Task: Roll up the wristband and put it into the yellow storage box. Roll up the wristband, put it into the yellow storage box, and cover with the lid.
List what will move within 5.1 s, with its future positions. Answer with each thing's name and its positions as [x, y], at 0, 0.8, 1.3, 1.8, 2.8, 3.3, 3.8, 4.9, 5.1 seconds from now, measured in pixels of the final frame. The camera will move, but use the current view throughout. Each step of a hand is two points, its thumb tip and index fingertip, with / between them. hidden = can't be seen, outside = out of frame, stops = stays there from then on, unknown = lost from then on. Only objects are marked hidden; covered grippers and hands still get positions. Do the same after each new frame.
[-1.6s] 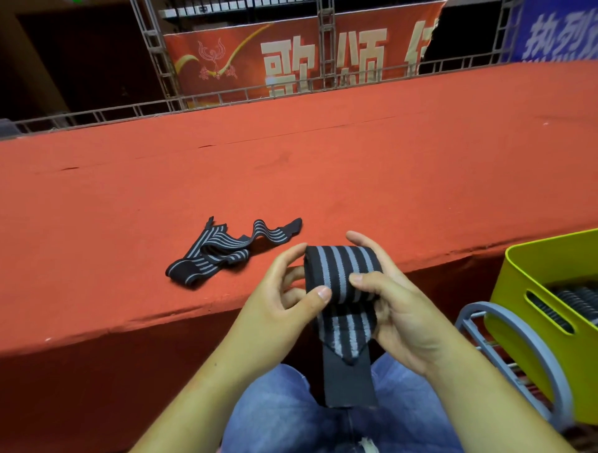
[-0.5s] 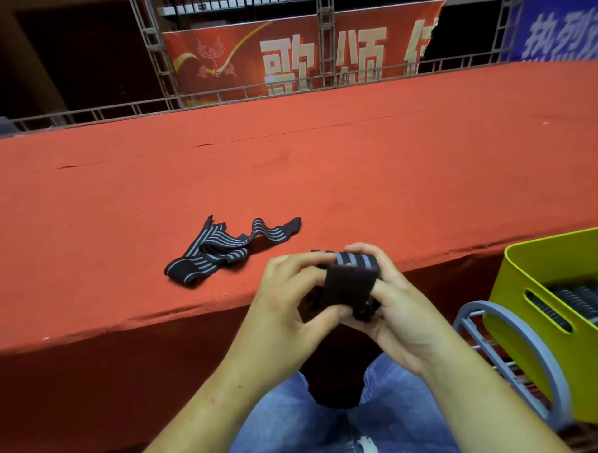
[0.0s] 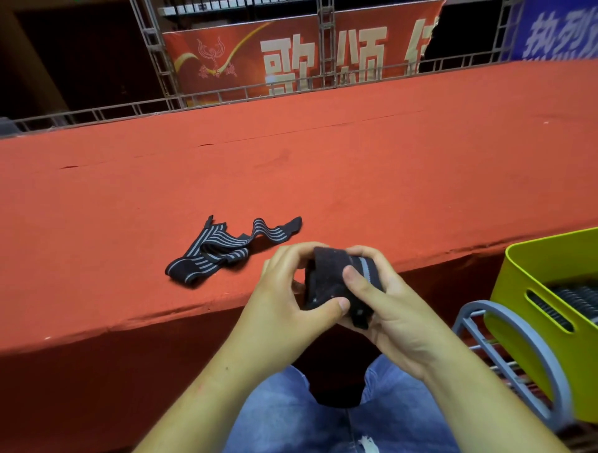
rolled black wristband with gray stripes: [341, 283] [351, 275] [432, 237] [552, 232] hidden hidden [585, 350] hidden hidden
left hand: [341, 303]/[334, 254] [349, 283]/[333, 251] [424, 241]/[421, 215] [544, 242]/[552, 209] [564, 266]/[572, 264] [566, 264]/[571, 264] [564, 263]/[571, 263] [303, 253]/[310, 242] [258, 265]/[262, 251]
right hand: [344, 267]/[337, 254] [353, 269]/[346, 228] [437, 235]/[429, 204] [558, 245]/[551, 221] unknown

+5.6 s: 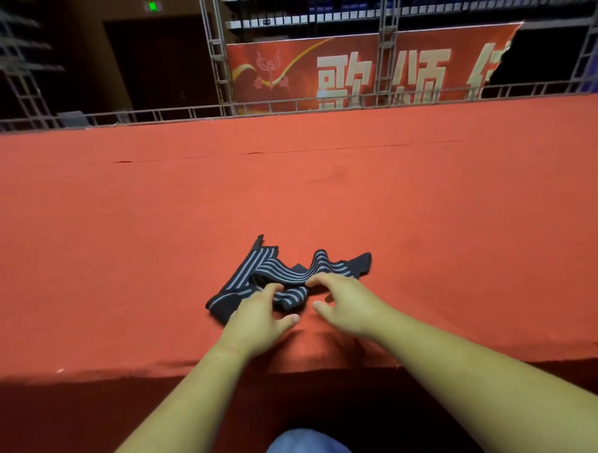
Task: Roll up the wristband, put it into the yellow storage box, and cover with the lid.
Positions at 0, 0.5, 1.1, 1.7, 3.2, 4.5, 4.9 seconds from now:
black wristband with gray stripes: [304, 276] [303, 282] [333, 299] [325, 306] [332, 321] [410, 377] [394, 360]
black wristband with gray stripes: [229, 299] [229, 299] [237, 296] [247, 279] [258, 358] [365, 392] outside
left hand: [298, 316]/[284, 285] [283, 302]/[293, 292] [266, 325]/[283, 316] [238, 298]/[236, 297] [280, 300]/[266, 294] [402, 357]/[423, 355] [469, 436]/[465, 415]
right hand: [316, 303]/[308, 284] [312, 283]/[296, 266] [356, 302]/[352, 292] [372, 302]/[381, 310] [357, 293]/[350, 285] [487, 348]/[467, 351] [474, 381]/[441, 370]

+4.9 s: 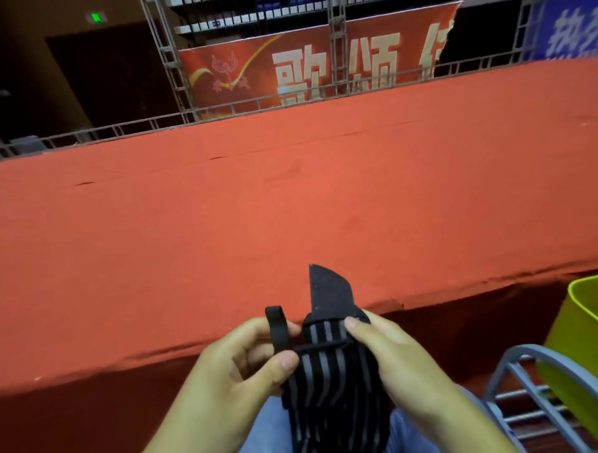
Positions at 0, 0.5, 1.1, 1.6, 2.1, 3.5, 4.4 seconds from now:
black wristband with gray stripes: [341, 327] [329, 324] [322, 319] [321, 320] [327, 322] [332, 333] [342, 333]
black wristband with gray stripes: [320, 388] [332, 396] [323, 386] [324, 398] [327, 396] [334, 403] [339, 398]
left hand: [304, 347]/[301, 334] [307, 353]/[312, 344] [301, 333]/[302, 336] [303, 333]/[297, 342] [306, 318]/[298, 277] [318, 333]/[316, 312] [330, 342]/[327, 321]
right hand: [344, 319]/[318, 315] [341, 340]/[310, 328] [340, 347]/[306, 323] [328, 342]/[307, 326] [335, 343]/[314, 336] [339, 345]/[320, 354] [350, 344]/[329, 356]

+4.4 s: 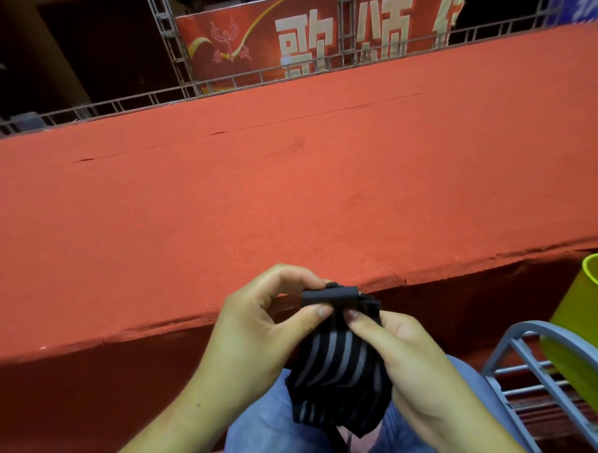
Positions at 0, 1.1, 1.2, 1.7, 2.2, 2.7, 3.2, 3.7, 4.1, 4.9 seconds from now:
black wristband with gray stripes: [341, 301] [355, 299] [353, 300] [372, 309] [384, 293] [406, 278] [408, 287] [412, 282] [409, 294] [373, 230]
black wristband with gray stripes: [336, 364] [340, 368] [341, 369] [332, 285] [339, 263] [357, 245] [363, 244] [361, 258] [363, 269] [359, 282]
left hand: [328, 309]/[325, 288] [332, 321]/[337, 296] [328, 324]/[338, 301] [319, 268]/[317, 249] [330, 308]/[342, 303] [348, 376]/[346, 371] [309, 343]/[318, 351] [292, 404]/[297, 396] [328, 404]/[348, 370] [333, 306]/[326, 324]
right hand: [349, 312]/[328, 325] [348, 316]/[339, 296] [350, 315]/[340, 295] [353, 201]/[345, 193] [367, 152]/[359, 147] [407, 103]/[402, 100] [429, 107]/[433, 101] [423, 128]/[426, 132] [411, 125]/[409, 119] [376, 158]/[355, 156]

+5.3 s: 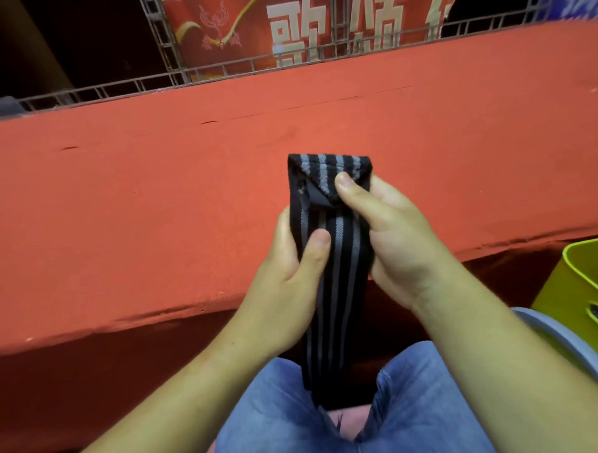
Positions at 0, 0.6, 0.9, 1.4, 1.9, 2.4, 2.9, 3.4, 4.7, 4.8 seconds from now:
black wristband with gray stripes: [336, 243] [338, 245] [337, 242] [345, 269] [335, 263] [352, 265] [349, 265] [345, 275] [321, 286] [318, 283]
black wristband with gray stripes: [335, 285] [343, 314] [344, 319] [345, 336] [336, 340] [357, 341] [351, 339] [353, 345] [329, 410] [326, 412]
left hand: [322, 228]/[321, 198] [325, 248]/[323, 224] [326, 257]/[321, 230] [307, 281]/[333, 254] [328, 264]/[323, 225] [344, 286]/[345, 260] [341, 284]/[340, 256] [322, 295]/[337, 265] [310, 307]/[300, 264] [307, 310]/[298, 262]
right hand: [340, 180]/[315, 179] [341, 232]/[327, 221] [349, 255]/[329, 283] [376, 232]/[324, 265] [333, 269]/[325, 266] [350, 258]/[346, 260] [354, 262]/[332, 272] [353, 267]/[333, 263] [328, 278]/[297, 298] [337, 270]/[293, 304]

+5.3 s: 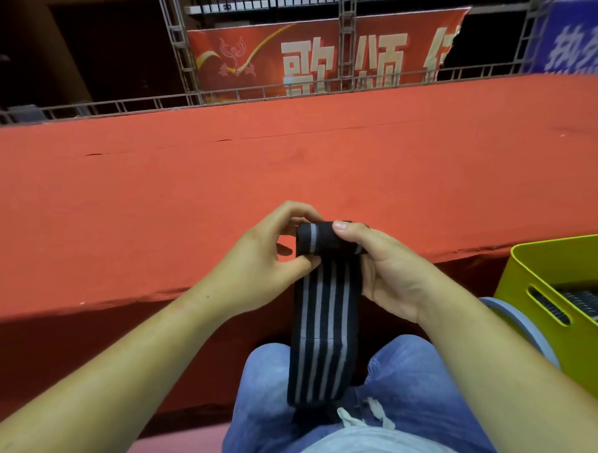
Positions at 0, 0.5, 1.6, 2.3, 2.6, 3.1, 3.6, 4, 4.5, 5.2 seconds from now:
black wristband with gray stripes: [329, 239] [317, 233] [312, 221] [319, 230] [315, 233] [321, 227] [318, 225] [321, 226] [341, 218] [331, 227]
black wristband with gray stripes: [325, 316] [307, 305] [316, 304] [319, 289] [311, 301] [317, 301] [323, 294] [322, 288] [339, 275] [329, 279]
left hand: [314, 258]/[318, 224] [302, 208]/[303, 194] [297, 222]/[298, 205] [308, 252]/[312, 218] [304, 225]/[304, 190] [315, 230]/[300, 186] [314, 239]/[306, 194] [313, 249]/[311, 198] [303, 289]/[341, 249] [306, 260]/[316, 248]
right hand: [334, 225]/[312, 236] [313, 244]/[312, 207] [311, 219]/[296, 225] [324, 217]/[304, 220] [315, 240]/[306, 213] [314, 219]/[313, 208] [323, 211]/[300, 221] [326, 206]/[300, 217] [346, 201]/[325, 202] [329, 209]/[310, 207]

